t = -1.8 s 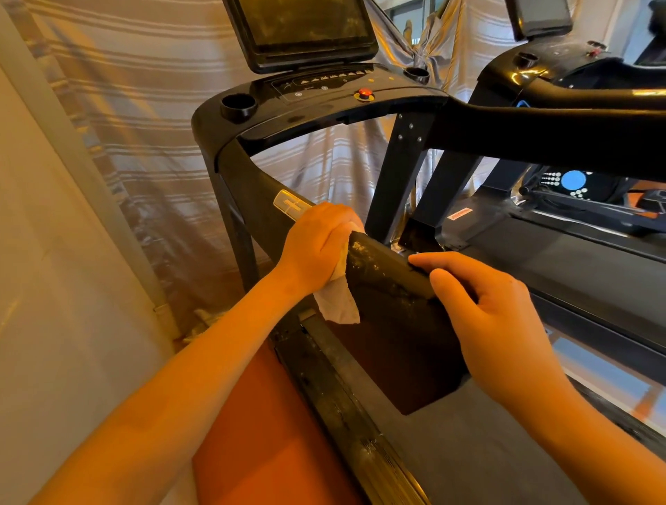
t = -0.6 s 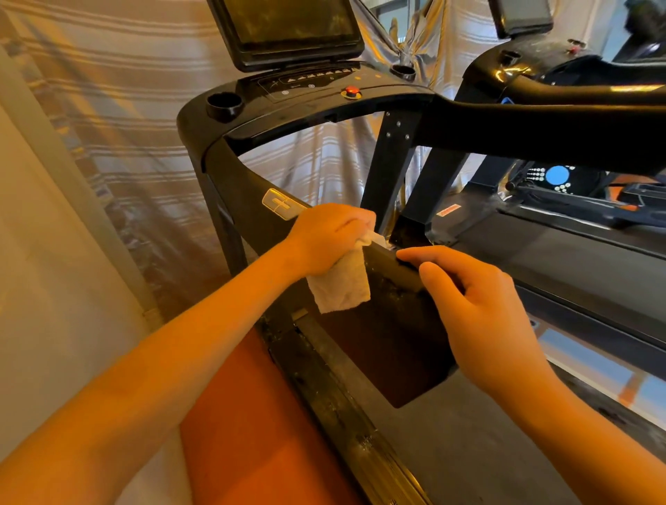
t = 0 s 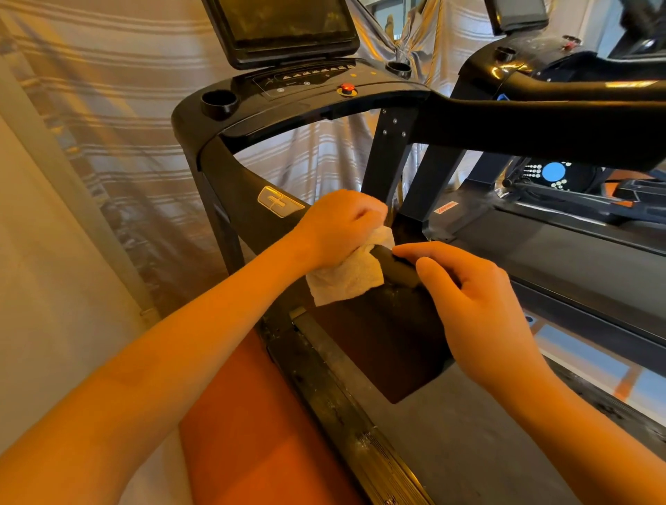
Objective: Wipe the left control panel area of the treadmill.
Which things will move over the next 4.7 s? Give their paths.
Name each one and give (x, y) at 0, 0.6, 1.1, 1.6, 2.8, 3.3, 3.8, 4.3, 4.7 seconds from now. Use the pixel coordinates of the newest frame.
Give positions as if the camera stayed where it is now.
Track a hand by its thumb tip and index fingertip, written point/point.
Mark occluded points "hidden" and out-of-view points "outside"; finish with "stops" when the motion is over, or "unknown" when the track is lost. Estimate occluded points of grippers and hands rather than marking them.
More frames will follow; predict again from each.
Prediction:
white cleaning wipe: (349, 269) (350, 271) (356, 279) (321, 256) (307, 255) (326, 293) (344, 329) (392, 367) (422, 368)
left hand: (380, 207)/(362, 234) (381, 239)/(385, 228) (385, 238)/(374, 251) (353, 220)/(344, 222) (304, 217)/(290, 200) unknown
right hand: (417, 257)/(392, 246) (415, 254)/(391, 244) (415, 255)/(391, 246) (417, 255)/(387, 246) (418, 255)/(390, 244) (409, 258)/(385, 248) (414, 255)/(385, 245) (420, 251)/(390, 243) (429, 260)/(405, 258)

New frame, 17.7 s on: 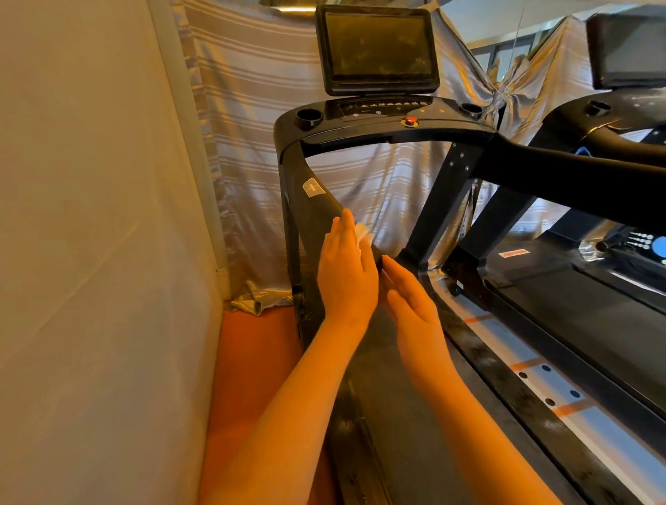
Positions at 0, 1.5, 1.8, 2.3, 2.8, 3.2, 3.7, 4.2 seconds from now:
white cleaning wipe: (361, 234) (225, 274) (234, 256) (247, 239) (255, 250) (273, 275) (303, 327) (307, 316)
left hand: (365, 233)/(342, 208) (214, 247)/(227, 260) (232, 248)/(229, 246) (235, 231)/(235, 231) (245, 237)/(245, 237) (271, 260)/(271, 261) (294, 316)/(294, 316) (296, 311)/(295, 313)
right hand: (389, 289)/(385, 254) (229, 264)/(226, 265) (244, 248)/(240, 247) (264, 229)/(259, 229) (268, 247)/(266, 246) (283, 271)/(278, 275) (314, 323)/(317, 326) (319, 308)/(319, 305)

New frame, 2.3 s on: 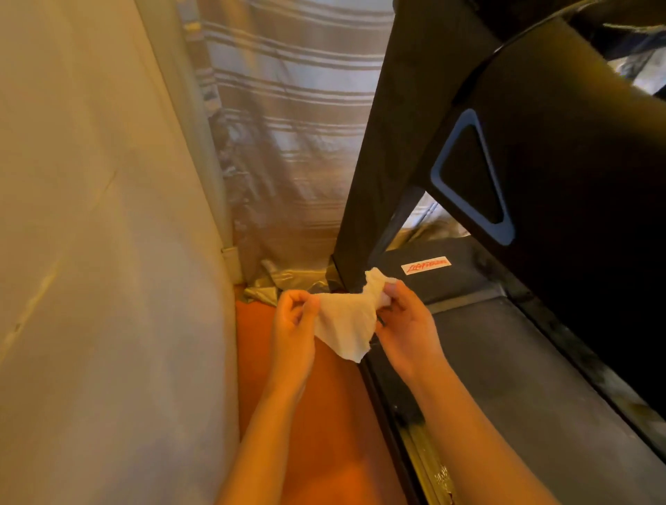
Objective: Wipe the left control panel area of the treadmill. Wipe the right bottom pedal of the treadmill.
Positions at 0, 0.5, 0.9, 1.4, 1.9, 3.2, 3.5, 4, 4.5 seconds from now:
white cleaning wipe: (350, 318) (329, 290) (346, 312) (374, 365) (374, 342) (384, 355) (379, 354) (377, 352) (373, 350)
left hand: (317, 294)/(317, 295) (304, 259)/(305, 261) (338, 283)/(338, 284) (357, 346)/(356, 344) (356, 334)/(354, 336) (365, 333)/(373, 327) (364, 333)/(373, 327) (364, 329)/(373, 323) (358, 327)/(362, 314)
right hand: (389, 286)/(375, 285) (355, 283)/(347, 277) (362, 304)/(353, 310) (390, 359)/(392, 361) (393, 332)/(392, 326) (362, 347)/(383, 343) (373, 340)/(392, 336) (368, 342)/(388, 338) (360, 341)/(379, 337)

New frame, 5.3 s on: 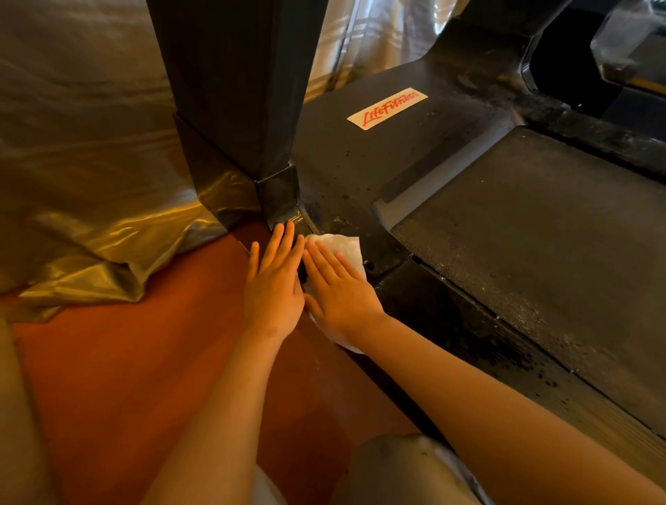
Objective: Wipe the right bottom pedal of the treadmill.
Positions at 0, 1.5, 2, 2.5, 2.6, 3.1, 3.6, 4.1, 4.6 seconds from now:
white cleaning wipe: (337, 279) (375, 262) (359, 254) (412, 305) (429, 328) (428, 329) (430, 323) (404, 296) (401, 301)
left hand: (295, 264)/(299, 224) (317, 260)/(304, 223) (319, 257)/(307, 223) (327, 264)/(312, 230) (351, 272)/(335, 240) (364, 260)/(366, 237) stops
right hand: (300, 291)/(305, 248) (380, 212)/(381, 199) (334, 258)/(331, 224) (386, 309)/(383, 270) (394, 324)/(401, 306) (393, 360)/(408, 319) (379, 336)/(421, 304) (344, 310)/(407, 261) (351, 317)/(402, 264)

